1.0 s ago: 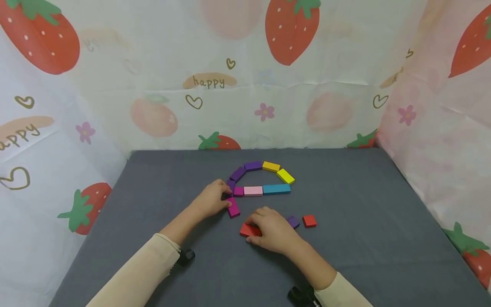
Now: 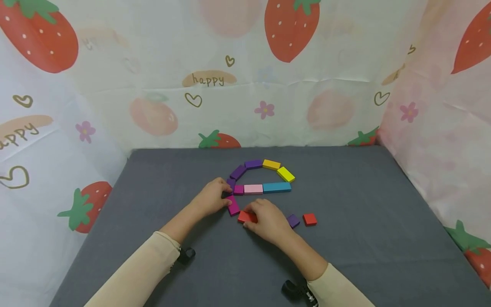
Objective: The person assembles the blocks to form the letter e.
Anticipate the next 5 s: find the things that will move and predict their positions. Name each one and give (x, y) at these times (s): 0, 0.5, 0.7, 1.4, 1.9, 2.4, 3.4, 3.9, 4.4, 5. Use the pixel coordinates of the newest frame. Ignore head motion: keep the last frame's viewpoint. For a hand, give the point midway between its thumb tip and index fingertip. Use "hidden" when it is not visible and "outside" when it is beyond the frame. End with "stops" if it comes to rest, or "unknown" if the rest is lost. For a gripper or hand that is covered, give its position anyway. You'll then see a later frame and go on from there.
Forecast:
right hand: (241, 214) (241, 214) (241, 214) (241, 214) (241, 214) (240, 215) (239, 214) (241, 213) (250, 204) (261, 209)

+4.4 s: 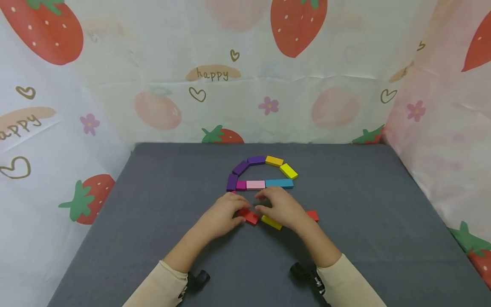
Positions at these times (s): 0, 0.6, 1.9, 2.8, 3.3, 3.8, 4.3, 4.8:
left hand: (245, 210) (246, 211) (247, 211) (247, 212) (247, 212) (247, 212) (249, 213) (256, 214)
right hand: (252, 201) (263, 205) (265, 215) stops

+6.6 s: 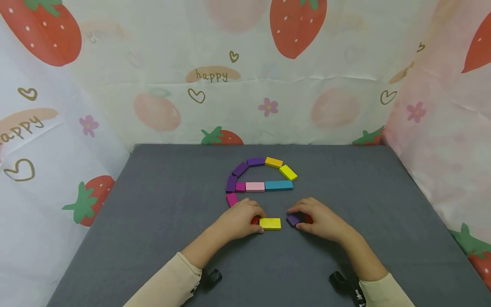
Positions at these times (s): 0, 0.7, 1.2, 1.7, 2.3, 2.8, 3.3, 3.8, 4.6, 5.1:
right hand: (285, 215) (280, 218) (278, 219) (278, 219) (278, 219) (277, 219) (289, 210) (302, 211) (302, 215) (295, 217)

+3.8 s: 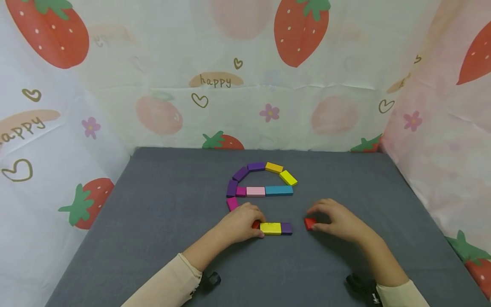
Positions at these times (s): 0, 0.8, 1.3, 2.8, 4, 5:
small red square block: (310, 223) (311, 224) (304, 225) (297, 227) stops
right hand: (302, 216) (302, 220) (295, 222) (288, 224) stops

